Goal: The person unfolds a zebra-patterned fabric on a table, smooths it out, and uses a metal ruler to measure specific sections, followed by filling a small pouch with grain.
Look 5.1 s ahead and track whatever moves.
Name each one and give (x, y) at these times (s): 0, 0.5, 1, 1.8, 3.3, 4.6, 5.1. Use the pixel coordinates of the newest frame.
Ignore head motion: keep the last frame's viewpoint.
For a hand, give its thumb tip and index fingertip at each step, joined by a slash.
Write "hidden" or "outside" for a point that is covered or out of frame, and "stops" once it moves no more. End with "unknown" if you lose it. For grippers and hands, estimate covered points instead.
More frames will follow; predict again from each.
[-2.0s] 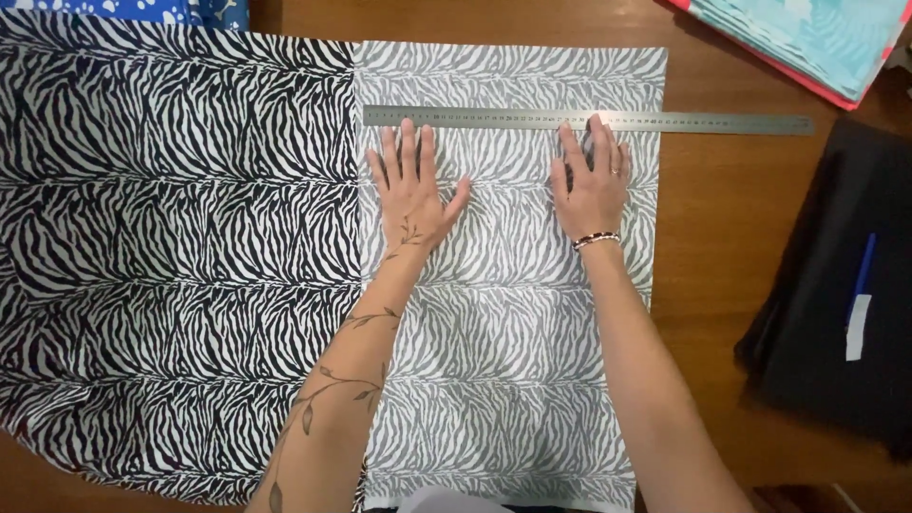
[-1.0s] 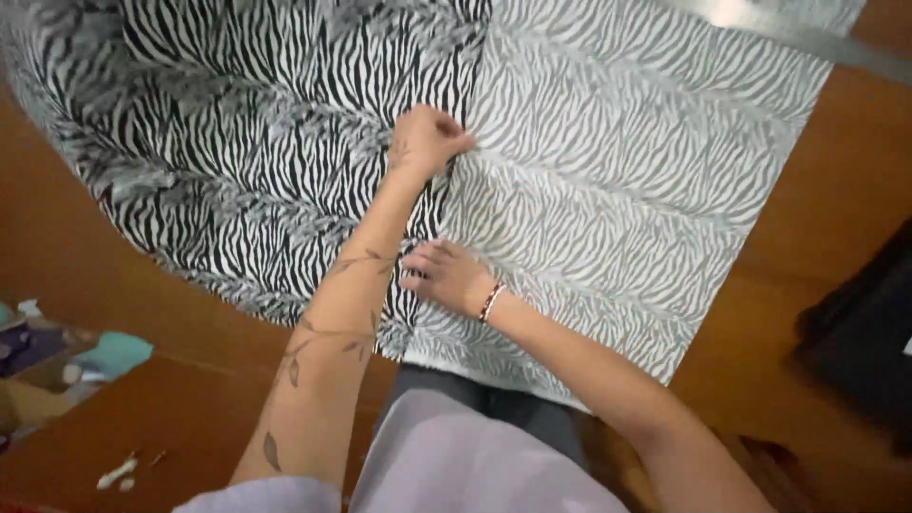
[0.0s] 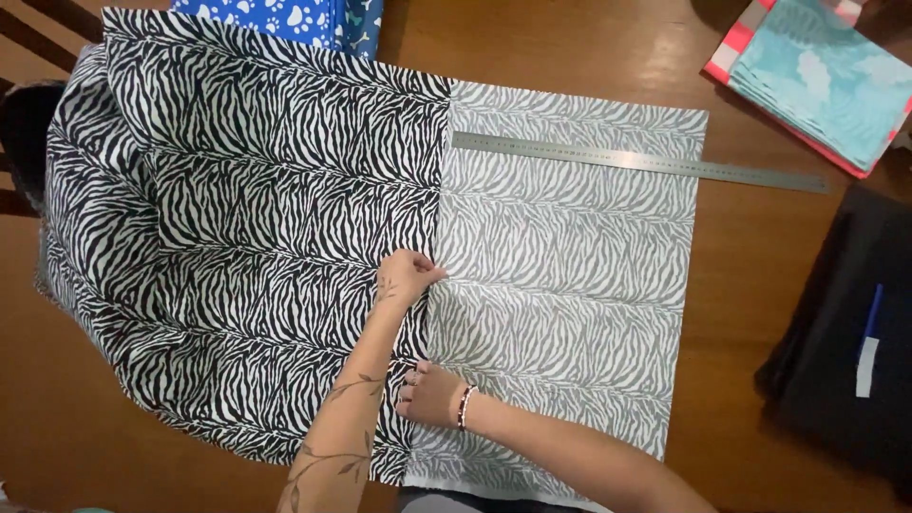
zebra-patterned fabric: (402, 271) (394, 261) (394, 261) (394, 261) (421, 251) (479, 254) (479, 254)
grey camouflage backpack: hidden hidden hidden hidden (8, 170) (8, 170) (123, 175)
olive camouflage cloth: hidden hidden hidden hidden hidden (189, 187) (145, 177)
left hand: (448, 274)/(438, 278) (452, 268)/(444, 253) (514, 278)/(502, 237) (505, 289)/(460, 229) (166, 295)/(126, 294) (177, 225)/(196, 224) (200, 192)/(206, 191)
right hand: (421, 421)/(413, 411) (469, 304)/(468, 286) (524, 263)/(556, 228) (635, 302)/(674, 278) (393, 316)/(390, 297) (197, 208)/(209, 202) (121, 183)/(142, 175)

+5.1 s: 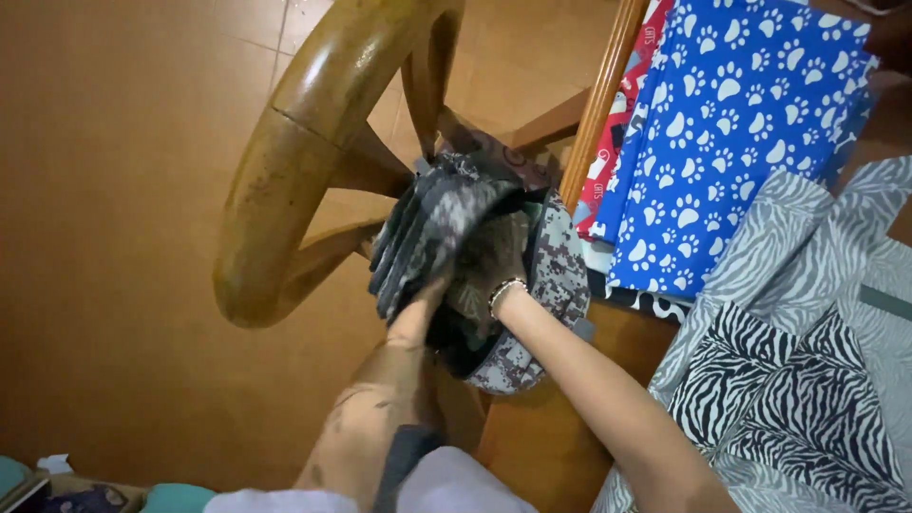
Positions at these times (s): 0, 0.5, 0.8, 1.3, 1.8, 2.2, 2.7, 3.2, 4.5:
zebra-patterned fabric: (798, 370) (798, 370) (798, 370) (798, 370) (798, 370) (757, 396) (801, 469) (695, 370) (707, 372)
small clear plastic pin box: hidden hidden hidden (603, 437) outside outside outside outside outside
clear plastic box lid: hidden hidden hidden outside outside outside (805, 474) stops
left hand: (459, 243)/(456, 238) (459, 232)/(455, 232) (460, 252)/(452, 223) (562, 409)/(578, 402) outside outside outside outside (874, 479)/outside
right hand: (470, 277)/(466, 254) (465, 322)/(477, 304) (489, 320)/(495, 292) outside outside (790, 488)/(830, 474) outside/(739, 483) (665, 463)/(654, 444) (879, 444)/(877, 428)

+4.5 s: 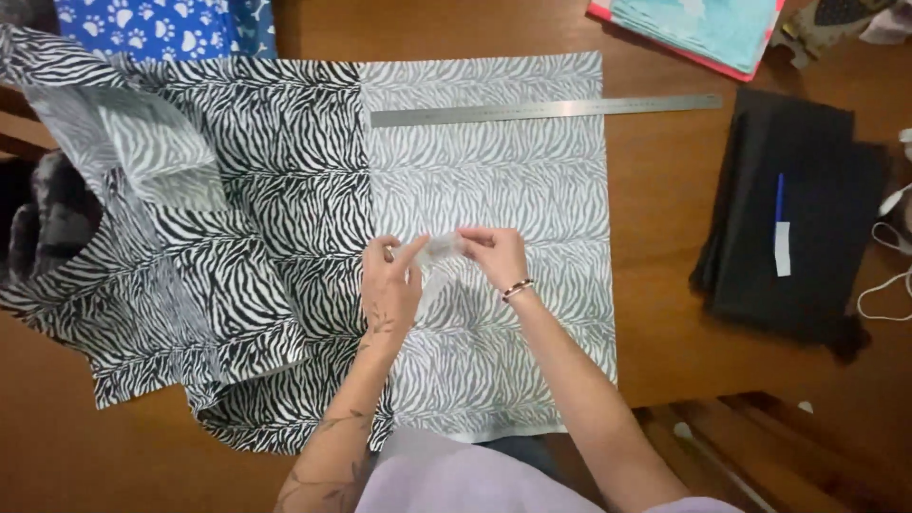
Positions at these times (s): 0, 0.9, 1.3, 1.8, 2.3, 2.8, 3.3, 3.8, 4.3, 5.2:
zebra-patterned fabric: (328, 249) (328, 249) (328, 249) (328, 249) (328, 249) (331, 244) stops
left hand: (409, 271)/(423, 244) (441, 256)/(447, 217) (411, 224)/(424, 200) (459, 130)/(462, 119) (489, 99)/(471, 62) (501, 80)/(499, 71) (499, 77)/(504, 71) (490, 72)/(497, 79) (494, 78)/(500, 77) (476, 77)/(480, 63)
right hand: (458, 245)/(458, 232) (496, 206)/(494, 202) (511, 206)/(512, 198) (519, 205)/(520, 200) (520, 80)/(519, 78) (520, 88)/(520, 77) (520, 81)/(511, 77) (515, 78)/(514, 77) (504, 80)/(527, 74) (522, 80)/(527, 69)

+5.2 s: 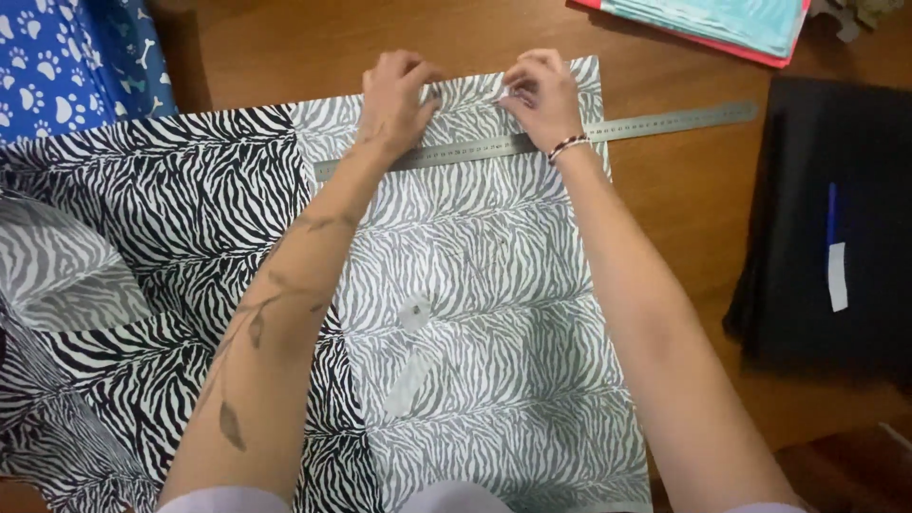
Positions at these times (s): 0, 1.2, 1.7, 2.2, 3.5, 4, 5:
zebra-patterned fabric: (292, 306) (292, 306) (292, 306) (292, 306) (316, 317) (320, 314) (303, 318)
left hand: (442, 101)/(444, 83) (418, 161)/(400, 107) (333, 190)/(317, 158) (312, 169)/(303, 148) (298, 132)/(287, 124) (302, 136)/(294, 126) (375, 275)/(385, 237)
right hand: (500, 99)/(505, 85) (497, 130)/(496, 99) (501, 244)/(504, 236) (516, 233)/(521, 230) (305, 166)/(306, 166) (309, 158)/(328, 162) (499, 266)/(510, 268)

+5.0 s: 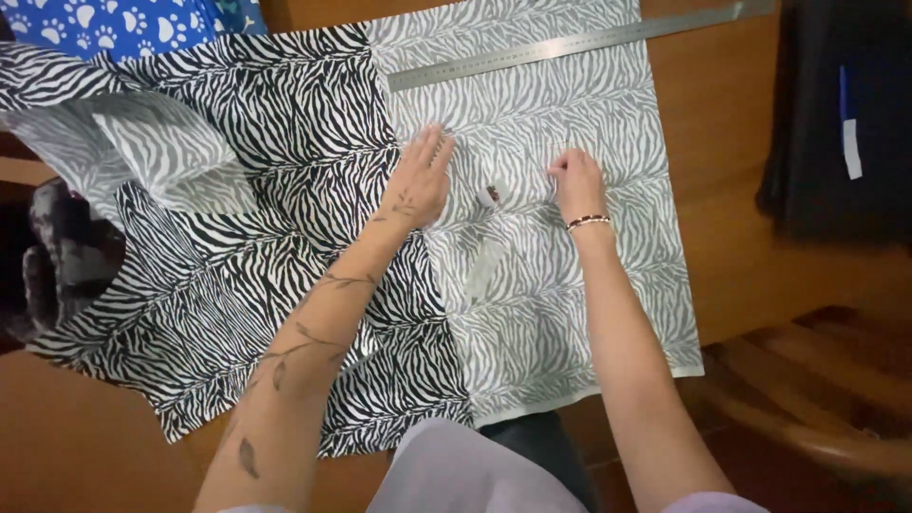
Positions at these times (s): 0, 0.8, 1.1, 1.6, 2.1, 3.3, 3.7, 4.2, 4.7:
metal ruler: (584, 41) (584, 41) (584, 41) (584, 41) (584, 41) (584, 41) (582, 42) (585, 40) (560, 317)
left hand: (444, 177)/(453, 139) (449, 239)/(441, 198) (436, 273)/(440, 236) (430, 287)/(426, 238) (435, 281)/(427, 238) (425, 202)/(416, 184) (431, 102)/(427, 86) (460, 298)/(461, 293) (515, 387)/(524, 376)
right hand: (549, 169)/(560, 170) (657, 211)/(659, 212) (453, 280)/(448, 276) (437, 260)/(441, 259) (434, 262)/(438, 258) (575, 167)/(584, 161) (576, 63)/(576, 41) (658, 58)/(641, 68) (593, 292)/(612, 293)

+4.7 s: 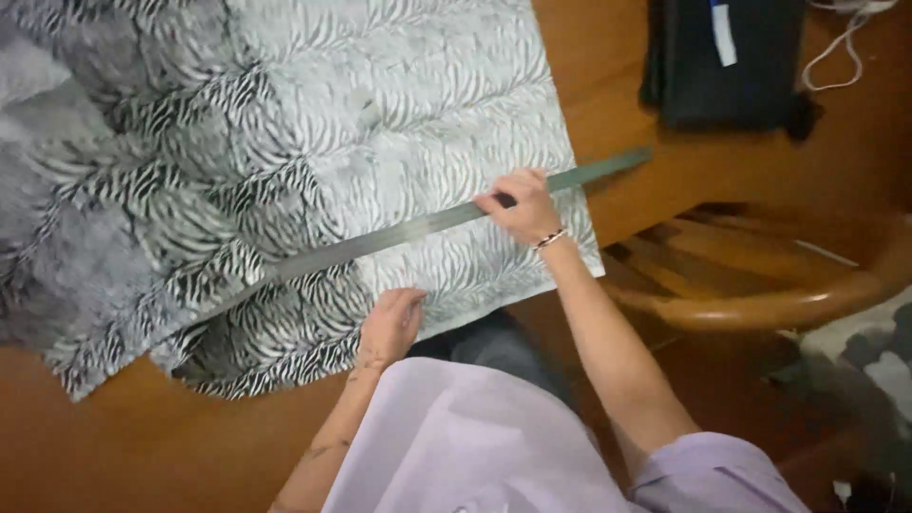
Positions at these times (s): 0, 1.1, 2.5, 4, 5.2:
metal ruler: (435, 222) (535, 220) (534, 216) (526, 214) (510, 39)
left hand: (418, 305)/(425, 294) (431, 312)/(406, 273) (430, 316)/(400, 271) (410, 305)/(377, 281) (307, 212)/(302, 183)
right hand: (474, 198)/(493, 198) (530, 223)/(550, 196) (534, 229)/(547, 204) (533, 204)/(536, 196) (325, 185)/(320, 170)

